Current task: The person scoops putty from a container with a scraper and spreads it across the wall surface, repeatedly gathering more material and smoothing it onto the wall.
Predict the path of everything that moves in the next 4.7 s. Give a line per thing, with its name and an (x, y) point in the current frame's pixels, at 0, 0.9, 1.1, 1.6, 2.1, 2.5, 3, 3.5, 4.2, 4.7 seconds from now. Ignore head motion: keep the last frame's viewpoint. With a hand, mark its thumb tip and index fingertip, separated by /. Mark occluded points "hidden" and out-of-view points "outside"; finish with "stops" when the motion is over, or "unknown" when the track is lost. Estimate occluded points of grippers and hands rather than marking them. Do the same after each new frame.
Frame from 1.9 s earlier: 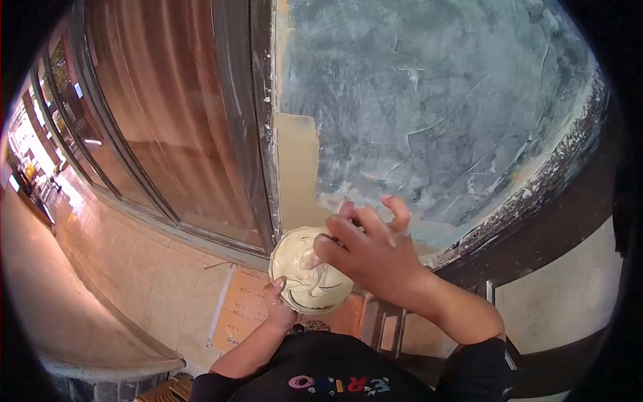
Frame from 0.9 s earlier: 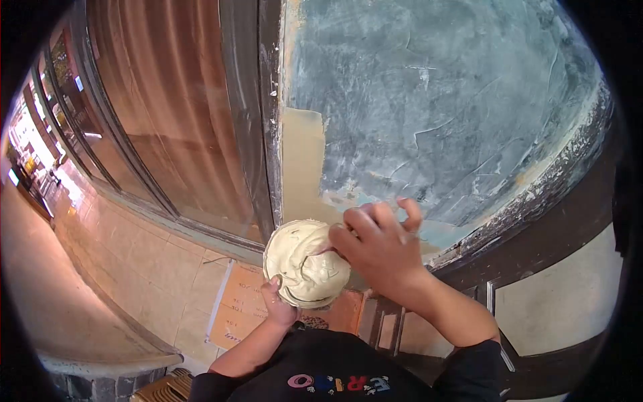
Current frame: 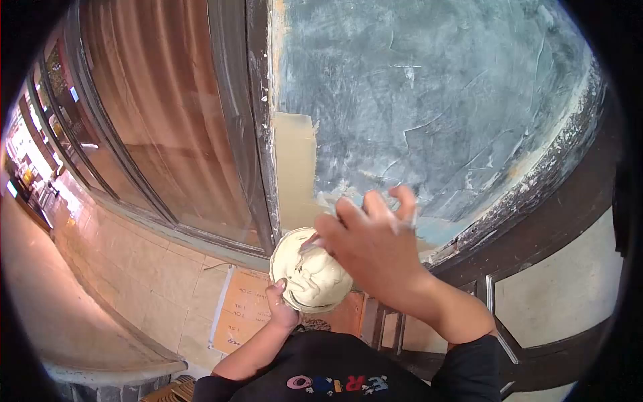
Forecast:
round tub of cream putty: (311, 270) (322, 279) (321, 278) (319, 275) (320, 277) (309, 266) (312, 265) (302, 273) (278, 292) (281, 283)
red plastic scraper: (313, 240) (308, 243) (316, 260) (314, 242) (304, 246) (317, 246) (332, 241) (362, 259) (335, 267) (385, 250)
left hand: (279, 281)/(293, 259) (287, 281)/(309, 265) (286, 278)/(308, 265) (286, 277)/(305, 258) (286, 276)/(306, 261) (273, 269)/(287, 252) (276, 266)/(296, 248) (266, 270)/(290, 255) (248, 286)/(267, 275) (253, 273)/(273, 266)
right hand: (335, 235)/(336, 232) (321, 249)/(320, 250) (331, 250)/(331, 248) (331, 242)/(329, 239) (323, 246)/(320, 242) (324, 251)/(322, 251) (349, 234)/(350, 227) (372, 271)/(376, 263) (342, 268)/(344, 268) (389, 251)/(392, 254)

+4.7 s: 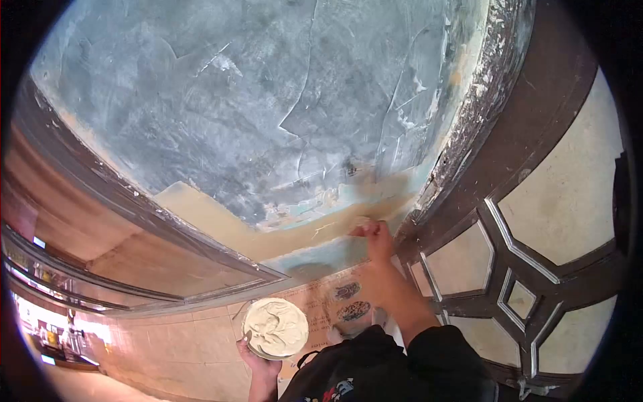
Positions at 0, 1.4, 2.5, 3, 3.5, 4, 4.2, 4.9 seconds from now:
round tub of cream putty: (274, 329) (317, 321) (336, 309) (340, 309) (342, 302) (334, 300) (329, 302) (331, 310)
red plastic scraper: (364, 227) (372, 229) (385, 243) (390, 223) (374, 254) (374, 258) (371, 278) (387, 297)
left hand: (244, 336)/(259, 316) (286, 331)/(299, 311) (306, 317)/(319, 297) (309, 318)/(323, 298) (314, 315)/(324, 295) (310, 318)/(316, 295) (303, 321)/(310, 297) (299, 331)/(310, 304)
right hand: (368, 227)/(373, 227) (379, 223)/(376, 226) (390, 240)/(389, 238) (397, 217)/(396, 221) (390, 255)/(385, 253) (390, 265)/(387, 255) (379, 278)/(377, 270) (379, 284)/(371, 291)

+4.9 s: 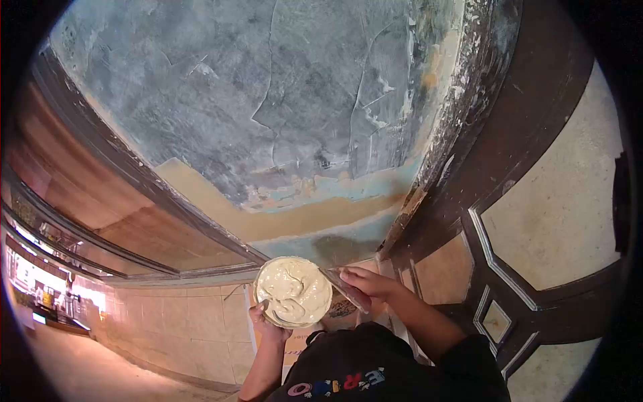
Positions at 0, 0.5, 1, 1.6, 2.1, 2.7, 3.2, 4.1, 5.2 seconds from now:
round tub of cream putty: (292, 291) (301, 296) (280, 293) (282, 287) (281, 283) (272, 272) (276, 267) (261, 267) (274, 272)
red plastic scraper: (347, 288) (334, 262) (361, 253) (286, 257) (258, 248) (268, 262) (265, 245) (253, 243) (236, 251)
left hand: (258, 304)/(276, 283) (267, 304)/(284, 286) (248, 307)/(263, 285) (248, 298)/(267, 275) (250, 289)/(266, 268) (243, 283)/(259, 263) (246, 276)/(260, 257) (232, 278)/(247, 258) (245, 282)/(255, 262)
right hand: (340, 274)/(333, 281) (335, 251)/(328, 258) (376, 249)/(376, 241) (296, 285)/(292, 284) (263, 272)/(259, 275) (270, 281)/(268, 280) (269, 258)/(265, 258) (259, 264)/(254, 266) (245, 255)/(245, 252)

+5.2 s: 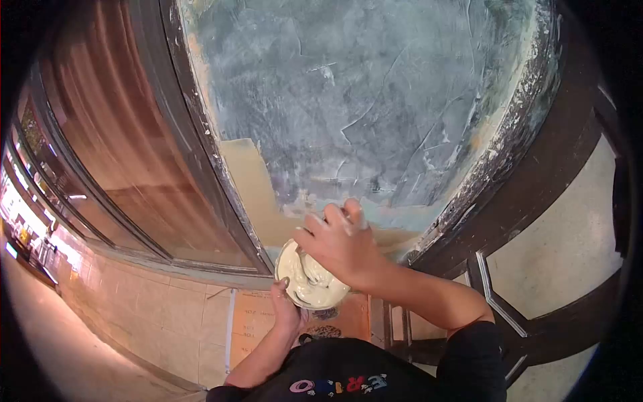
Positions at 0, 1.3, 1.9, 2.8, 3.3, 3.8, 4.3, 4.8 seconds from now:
round tub of cream putty: (312, 273) (306, 287) (307, 284) (307, 270) (308, 274) (310, 280) (306, 287) (301, 281)
red plastic scraper: (305, 241) (316, 228) (315, 245) (301, 254) (323, 245) (346, 250) (360, 261) (371, 263)
left hand: (283, 278)/(294, 262) (275, 269)/(302, 263) (277, 267)/(301, 262) (274, 272)/(288, 256) (272, 276)/(291, 260) (271, 281)/(292, 264) (275, 285)/(290, 275) (270, 283)/(285, 271)
right hand: (313, 247)/(316, 243) (340, 255)/(345, 265) (336, 273)/(336, 277) (305, 255)/(309, 235) (318, 247)/(329, 223) (329, 243)/(341, 225) (354, 242)/(357, 245) (364, 247)/(357, 256)

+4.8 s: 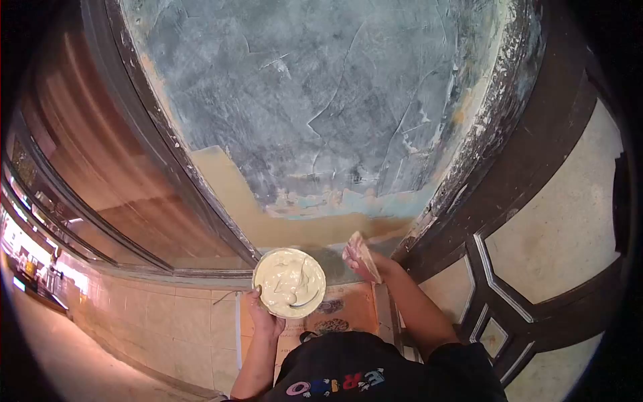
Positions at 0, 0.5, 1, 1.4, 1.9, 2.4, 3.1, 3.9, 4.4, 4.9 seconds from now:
round tub of cream putty: (289, 282) (310, 288) (289, 286) (304, 289) (316, 292) (317, 292) (300, 298) (293, 300) (302, 294) (303, 297)
red plastic scraper: (361, 257) (342, 271) (364, 266) (356, 265) (343, 265) (324, 251) (373, 271) (359, 247) (366, 244) (380, 240)
left hand: (257, 287)/(273, 273) (277, 290)/(293, 277) (257, 294)/(272, 277) (273, 302)/(285, 282) (293, 313)/(290, 290) (290, 299)/(301, 284) (261, 297)/(284, 281) (259, 299)/(279, 282) (273, 294)/(290, 278) (272, 299)/(294, 281)
right hand: (351, 241)/(346, 251) (334, 249)/(333, 252) (364, 254)/(367, 252) (372, 268)/(365, 260) (355, 280)/(344, 275) (346, 272)/(335, 267) (383, 271)/(378, 275) (367, 245)/(365, 248) (375, 242)/(371, 245) (391, 235)/(386, 238)

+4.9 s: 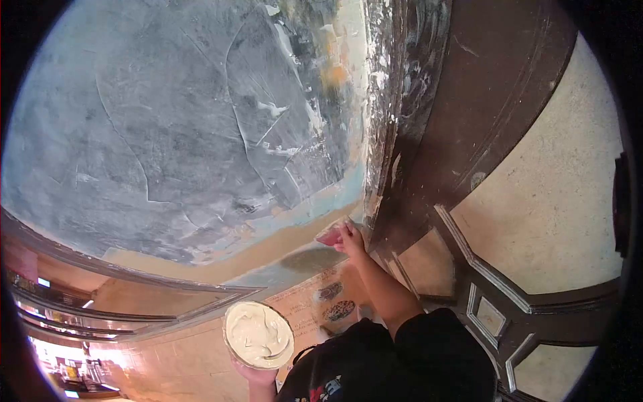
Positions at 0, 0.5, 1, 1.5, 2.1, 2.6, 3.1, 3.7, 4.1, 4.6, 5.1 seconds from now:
round tub of cream putty: (258, 336) (266, 333) (275, 330) (265, 337) (233, 351) (216, 354) (205, 358) (211, 365) (212, 363) (213, 362) (219, 362)
red plastic scraper: (334, 233) (339, 229) (346, 243) (343, 266) (270, 282) (221, 316) (219, 317) (239, 335) (240, 317) (244, 315) (243, 322)
left hand: (232, 347)/(242, 325) (285, 348)/(247, 331) (302, 344)/(265, 323) (264, 356)/(254, 326) (191, 371)/(222, 323) (182, 370)/(202, 330) (180, 376)/(193, 335) (189, 381)/(208, 337) (183, 380)/(199, 340) (180, 377)/(195, 340) (188, 374)/(203, 339)
right hand: (342, 224)/(339, 227) (349, 221)/(345, 224) (352, 237)/(350, 243) (351, 259)/(350, 262) (278, 279)/(278, 269) (248, 324)/(234, 321) (247, 332)/(232, 332) (227, 321)/(228, 312) (233, 311)/(229, 293) (237, 316)/(234, 298) (234, 325)/(229, 305)

